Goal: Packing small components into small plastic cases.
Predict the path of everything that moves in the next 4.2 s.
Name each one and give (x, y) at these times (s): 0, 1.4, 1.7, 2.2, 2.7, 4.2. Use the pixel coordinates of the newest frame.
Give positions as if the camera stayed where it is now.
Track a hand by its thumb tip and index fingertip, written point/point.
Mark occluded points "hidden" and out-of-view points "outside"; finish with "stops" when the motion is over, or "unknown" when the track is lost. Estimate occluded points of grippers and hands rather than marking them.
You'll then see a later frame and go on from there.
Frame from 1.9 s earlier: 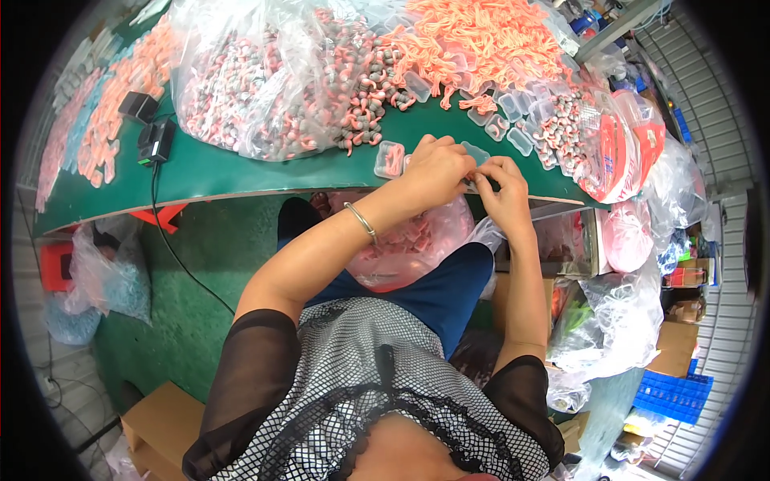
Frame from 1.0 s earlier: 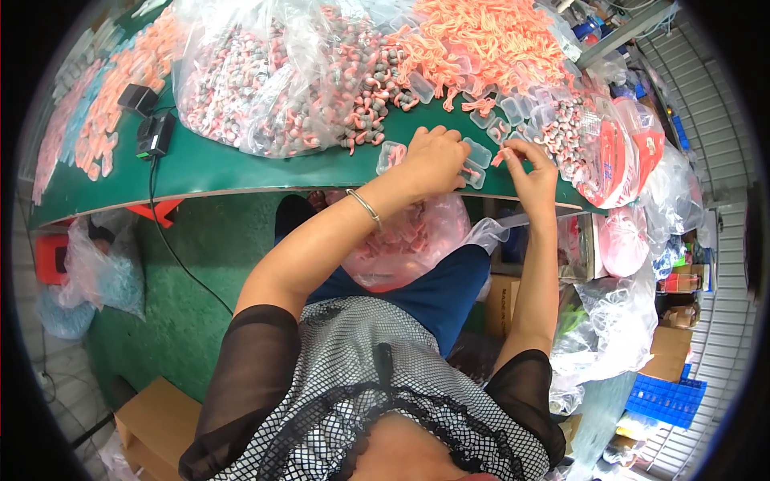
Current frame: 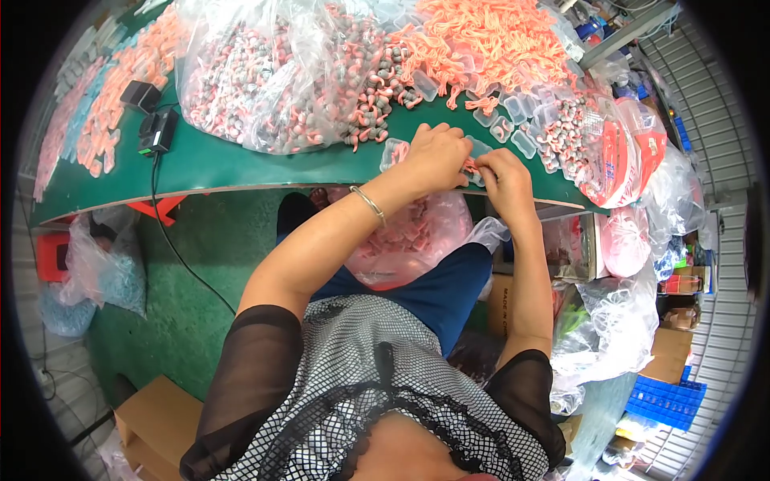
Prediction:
small clear plastic case: (502, 129) (502, 129) (501, 129) (482, 135) (485, 139) (469, 139)
left hand: (459, 182)/(462, 157) (464, 175)/(460, 163) (458, 179)/(457, 164) (458, 147)/(459, 133) (473, 138)/(474, 134) (412, 112)/(414, 108)
right hand: (483, 167)/(481, 162) (478, 174)/(482, 158) (508, 147)/(510, 139) (484, 148)/(484, 144) (486, 142)/(490, 136) (502, 139)/(505, 135)

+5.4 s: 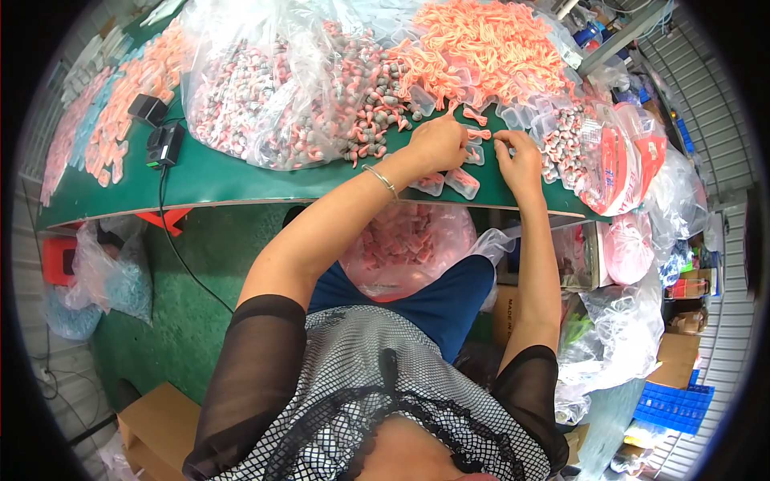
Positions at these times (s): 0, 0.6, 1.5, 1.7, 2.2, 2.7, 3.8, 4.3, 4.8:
small clear plastic case: (473, 153) (472, 153) (471, 155) (471, 156) (473, 156) (471, 152) (456, 163) stops
small clear plastic case: hidden hidden hidden hidden hidden hidden hidden (508, 113) (500, 137)
bundled orange cord: (480, 133) (475, 138) (471, 150) (467, 152) (468, 155) (470, 153) (455, 161) stops
left hand: (462, 154)/(458, 145) (461, 165)/(458, 142) (458, 161)/(463, 144) (457, 161)/(462, 145) (456, 161)/(463, 142) (461, 156)/(467, 138) (418, 125)/(422, 121) (406, 117)/(409, 110) (422, 121)/(423, 120)
right hand: (497, 143)/(498, 137) (486, 142)/(487, 137) (483, 151)/(481, 143) (480, 157)/(479, 146) (489, 144)/(489, 134) (481, 162)/(482, 146) (503, 137)/(506, 126) (518, 122)/(522, 114) (519, 120)/(518, 112)

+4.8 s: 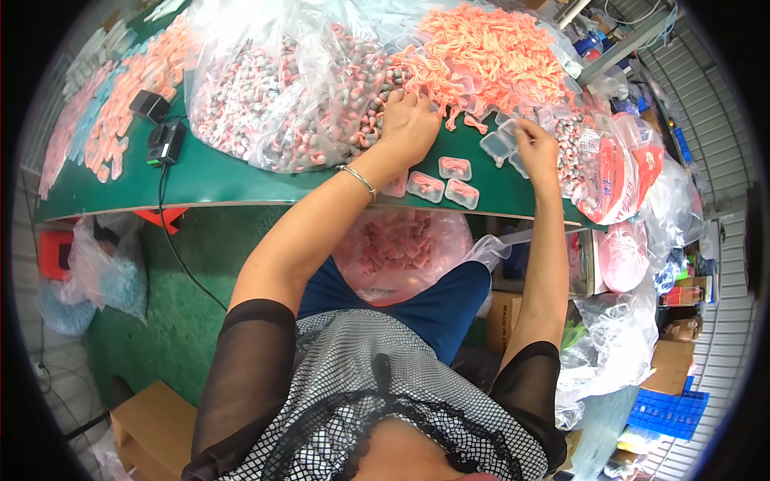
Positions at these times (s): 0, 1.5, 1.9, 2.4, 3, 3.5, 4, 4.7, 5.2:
small clear plastic case: (498, 144) (485, 159) (480, 159) (485, 164) stops
bundled orange cord: (475, 124) (475, 124) (475, 124) (475, 124) (475, 124) (475, 124) (484, 127) (485, 160) (482, 162)
left hand: (422, 127)/(423, 126) (472, 162)/(472, 154) (470, 150)/(470, 142) (471, 165)/(476, 154) (469, 171)/(471, 158) (469, 173)/(473, 159) (468, 173)/(471, 152) (470, 174)/(475, 153) (472, 172)/(480, 143)
right hand: (517, 128)/(517, 120) (490, 162)/(494, 158) (494, 160)/(495, 153) (490, 164)/(493, 158) (489, 167)/(489, 161) (496, 148)/(495, 142) (495, 137)/(496, 133) (497, 157)/(494, 149) (493, 166)/(499, 151)

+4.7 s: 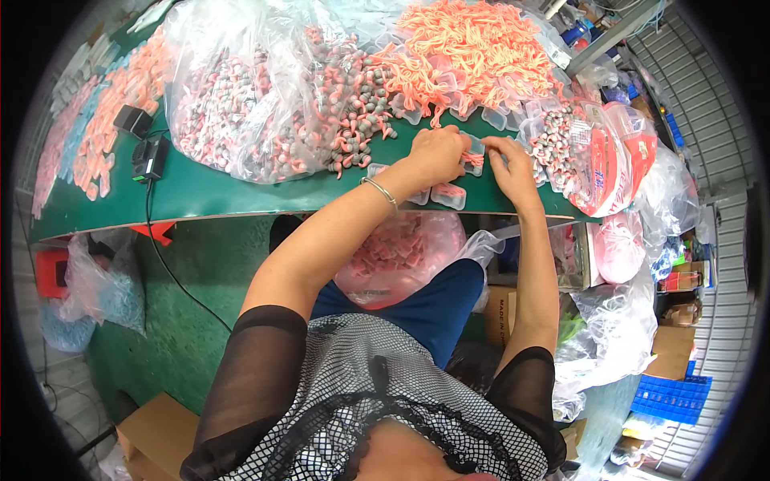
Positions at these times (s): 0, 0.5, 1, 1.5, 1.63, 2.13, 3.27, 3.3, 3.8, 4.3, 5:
small clear plastic case: (473, 161) (473, 161) (477, 160) (489, 159) (495, 163) (484, 209) (407, 276) (407, 276) (415, 268) (413, 271) (410, 242)
bundled orange cord: (473, 158) (469, 160) (477, 162) (489, 161) (496, 165) (483, 212) hidden hidden hidden hidden hidden
left hand: (458, 172)/(462, 151) (460, 170)/(467, 140) (467, 165)/(461, 154) (479, 169)/(472, 154) (486, 172)/(479, 157) (478, 231)/(474, 192) (400, 307)/(394, 266) (400, 307)/(394, 266) (407, 291)/(400, 256) (408, 290)/(398, 259) (405, 261)/(401, 233)
right hand: (485, 153)/(482, 145) (482, 162)/(487, 147) (474, 166)/(479, 152) (485, 168)/(490, 152) (493, 171)/(499, 153) (484, 222)/(488, 190) (407, 283)/(410, 256) (407, 284)/(410, 256) (409, 278)/(417, 249) (409, 281)/(417, 251) (413, 250)/(415, 229)

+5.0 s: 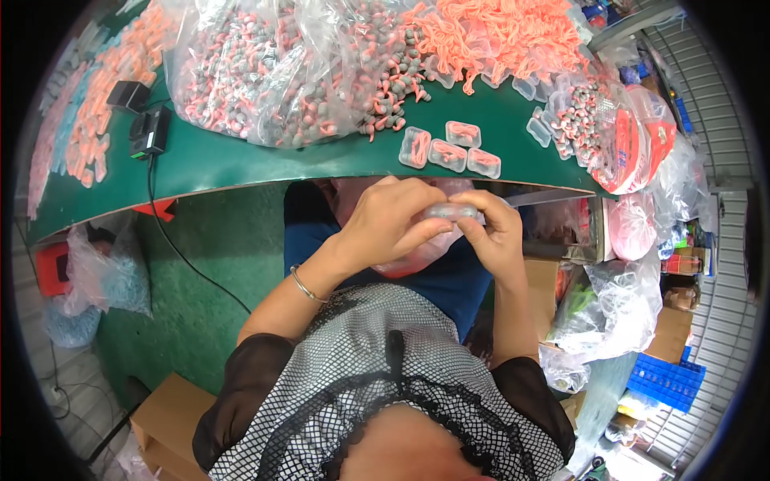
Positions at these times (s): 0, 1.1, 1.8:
small clear plastic case: (484, 164) (459, 166) (443, 245)
small clear plastic case: (463, 135) (476, 133) (454, 208)
small clear plastic case: (451, 212) (492, 145) (475, 221)
bundled orange cord: (484, 160) (461, 164) (443, 244)
bundled orange cord: (463, 133) (477, 131) (456, 207)
left hand: (447, 232)/(442, 202) (443, 183)/(453, 159) (430, 252)/(439, 232)
right hand: (454, 220)/(454, 198) (478, 152)/(480, 126) (455, 216)/(450, 204)

